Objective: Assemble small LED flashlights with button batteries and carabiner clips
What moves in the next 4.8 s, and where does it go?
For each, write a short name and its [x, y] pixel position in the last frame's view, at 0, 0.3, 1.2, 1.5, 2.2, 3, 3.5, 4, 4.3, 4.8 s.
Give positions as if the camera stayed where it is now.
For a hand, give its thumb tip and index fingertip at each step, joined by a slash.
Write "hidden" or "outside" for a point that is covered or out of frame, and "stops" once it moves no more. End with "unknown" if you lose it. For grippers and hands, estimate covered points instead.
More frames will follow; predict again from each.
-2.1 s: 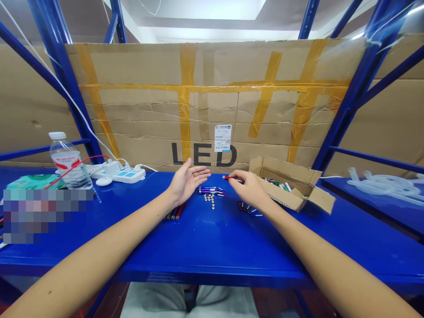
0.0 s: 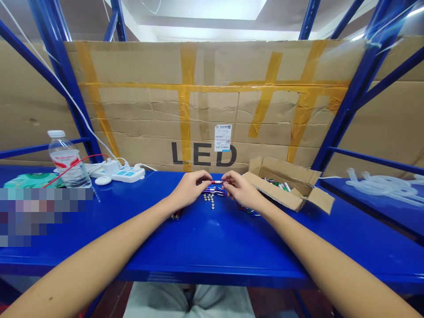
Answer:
red flashlight with clip: [217, 182] [214, 183] [210, 181] [210, 183] stops
red flashlight: [180, 210] [180, 210] [180, 210] [180, 210] [180, 210] [180, 210] [180, 210] [187, 208] [194, 217] [225, 182]
left hand: [211, 181]/[214, 182] [210, 180]/[212, 182] [206, 181]/[208, 182] [207, 183]/[208, 184] [208, 184]/[209, 185] [183, 197]/[183, 199] [185, 198]/[185, 200] [185, 200]/[186, 202] [187, 199]/[187, 200] [201, 212]/[202, 217]
right hand: [224, 184]/[222, 182] [224, 185]/[222, 186] [221, 180]/[217, 182] [220, 183]/[216, 184] [219, 187]/[217, 188] [188, 217]/[181, 210] [180, 220]/[178, 211] [183, 215]/[187, 211] [192, 223]/[192, 220] [224, 187]/[219, 179]

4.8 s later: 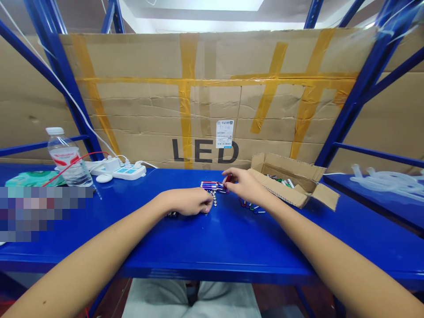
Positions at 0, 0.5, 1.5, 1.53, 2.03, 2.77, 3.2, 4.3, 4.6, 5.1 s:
red flashlight: [228, 179] [225, 186] [225, 189] [225, 189] [224, 190] [225, 186] [225, 189] [225, 189] [225, 189] [226, 186]
left hand: [204, 209]/[205, 214] [209, 200]/[218, 203] [207, 202]/[207, 206] [207, 202]/[207, 206] [208, 206]/[209, 209] [215, 189]/[219, 188] [213, 203]/[219, 205] [216, 195]/[217, 196] [215, 206]/[219, 210] [211, 205]/[211, 208]
right hand: [227, 183]/[222, 175] [226, 190]/[224, 190] [224, 195]/[224, 198] [224, 195]/[223, 198] [223, 197]/[220, 200] [220, 191]/[215, 191] [224, 192]/[218, 194] [223, 196]/[221, 199] [223, 196]/[220, 197] [224, 189]/[220, 190]

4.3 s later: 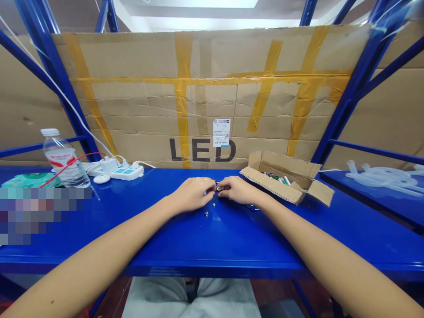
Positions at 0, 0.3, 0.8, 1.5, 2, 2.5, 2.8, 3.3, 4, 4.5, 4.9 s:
red flashlight: [222, 187] [222, 188] [224, 185] [221, 185] [220, 185] [220, 188] [219, 188] [219, 186] [218, 181] stops
silver flashlight end cap: [206, 214] [206, 214] [206, 214] [206, 214] [206, 214] [209, 213] [210, 208] [211, 186] [210, 177] stops
left hand: [212, 193]/[214, 194] [211, 205]/[216, 208] [208, 203]/[208, 206] [213, 187]/[217, 186] [210, 203]/[204, 203] [206, 214]/[206, 213] [207, 210]/[210, 212] [207, 194]/[212, 194] [209, 180]/[214, 179] stops
right hand: [220, 195]/[218, 197] [220, 195]/[216, 195] [221, 188]/[217, 188] [215, 190]/[213, 194] [216, 189]/[212, 191] [216, 192]/[214, 195] [217, 192]/[213, 196] [217, 189]/[215, 194] [215, 184]/[215, 184] stops

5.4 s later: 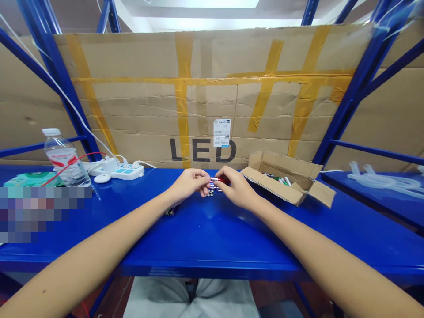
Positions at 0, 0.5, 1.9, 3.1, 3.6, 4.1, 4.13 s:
red flashlight: [217, 179] [220, 180] [221, 184] [220, 182] [218, 183] [212, 170] [209, 169]
left hand: [211, 179]/[211, 183] [212, 179]/[211, 182] [211, 183]/[212, 186] [211, 181]/[211, 183] [211, 185]/[213, 188] [204, 171]/[202, 171] [202, 169]/[200, 169]
right hand: [217, 181]/[218, 182] [220, 182]/[218, 181] [212, 190]/[218, 184] [216, 183]/[220, 183] [214, 186]/[216, 188] [230, 171]/[230, 176] [231, 174]/[232, 179]

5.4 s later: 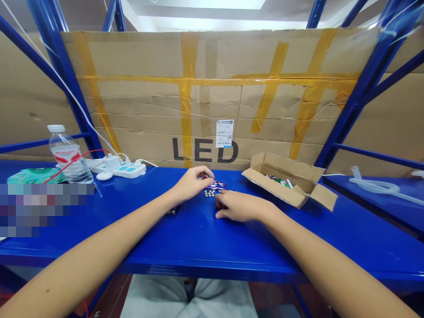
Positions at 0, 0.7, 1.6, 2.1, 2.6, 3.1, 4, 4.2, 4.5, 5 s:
red flashlight: [205, 177] [211, 183] [211, 182] [213, 180] [209, 177] [213, 178] [214, 180] [213, 178] [213, 179] [213, 173]
small carabiner clip: [219, 206] [221, 182] [219, 182] [220, 179] [218, 178] [220, 177] [221, 178] [221, 177] [220, 178] [227, 172]
left hand: [214, 181]/[214, 179] [219, 185]/[217, 184] [215, 183]/[215, 185] [215, 183]/[216, 174] [211, 177]/[214, 175] [215, 180]/[220, 178] [220, 183]/[219, 180] [218, 180]/[218, 174] [218, 181]/[218, 175] [210, 174]/[209, 172]
right hand: [218, 215]/[220, 213] [215, 185]/[218, 178] [219, 182]/[222, 181] [223, 180]/[223, 184] [221, 179]/[220, 184] [222, 176]/[223, 179] [223, 177]/[225, 180] [223, 177]/[224, 182] [222, 179]/[220, 184] [227, 171]/[227, 176]

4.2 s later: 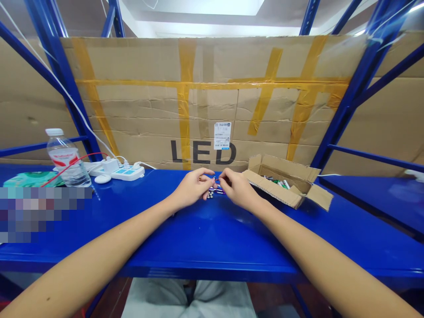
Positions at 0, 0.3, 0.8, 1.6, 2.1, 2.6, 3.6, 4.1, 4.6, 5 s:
small carabiner clip: [219, 178] [218, 180] [225, 174] [225, 193] hidden hidden hidden hidden hidden hidden
left hand: [216, 182]/[216, 176] [216, 183]/[216, 177] [208, 176]/[207, 174] [195, 157]/[208, 161] [188, 154]/[206, 163] stops

